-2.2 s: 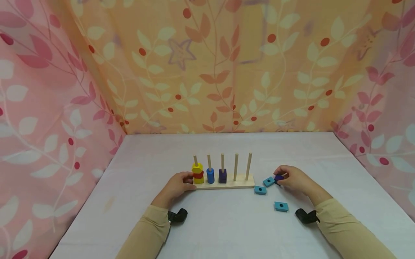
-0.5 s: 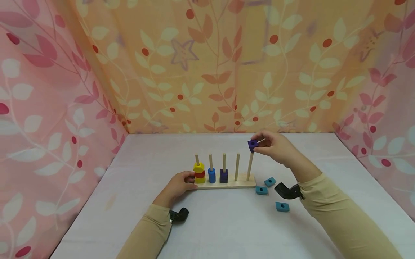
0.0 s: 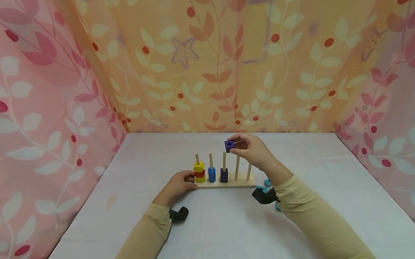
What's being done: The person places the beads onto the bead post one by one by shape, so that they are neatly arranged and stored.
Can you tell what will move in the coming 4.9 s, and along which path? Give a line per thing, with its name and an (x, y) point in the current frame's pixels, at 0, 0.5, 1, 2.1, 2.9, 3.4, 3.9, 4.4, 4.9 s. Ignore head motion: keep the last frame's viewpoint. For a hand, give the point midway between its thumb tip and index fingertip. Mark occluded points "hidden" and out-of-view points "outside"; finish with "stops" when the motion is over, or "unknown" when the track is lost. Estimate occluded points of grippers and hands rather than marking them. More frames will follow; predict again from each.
purple square bead: (230, 146) (223, 149) (225, 154) (224, 167) stops
right hand: (229, 146) (222, 149) (223, 152) (225, 170) (230, 165) (241, 169) (267, 180) (276, 197) (279, 207)

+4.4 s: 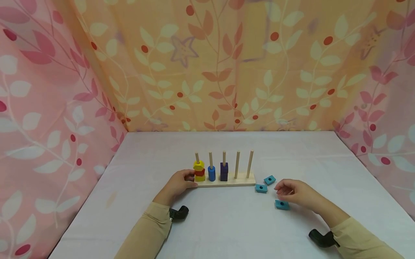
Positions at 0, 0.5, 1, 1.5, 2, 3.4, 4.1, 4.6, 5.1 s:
teal rectangular bead: (282, 205) (282, 204) (279, 186) (266, 151) (244, 147) (239, 153) (237, 164) (236, 172) (235, 175)
right hand: (276, 196) (279, 205) (276, 188) (265, 153) (243, 148) (238, 156) (238, 165) (238, 173) (239, 176)

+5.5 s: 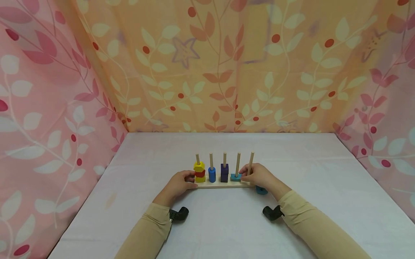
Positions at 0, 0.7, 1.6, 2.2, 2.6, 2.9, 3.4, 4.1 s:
teal rectangular bead: (270, 182) (270, 182) (270, 181) (271, 175) (267, 158) (257, 144) (241, 149) (239, 154)
right hand: (240, 177) (261, 176) (270, 183) (271, 176) (268, 159) (258, 144) (243, 148) (241, 154)

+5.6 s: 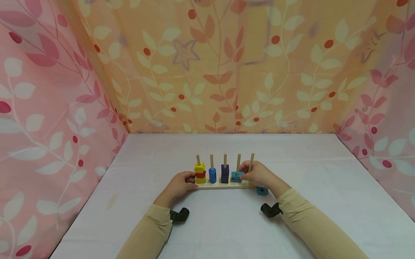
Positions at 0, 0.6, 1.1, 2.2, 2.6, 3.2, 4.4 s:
teal rectangular bead: (262, 191) (262, 191) (262, 191) (268, 163) (263, 145) (244, 145) (239, 159)
right hand: (239, 176) (256, 178) (263, 192) (269, 165) (264, 145) (246, 145) (242, 160)

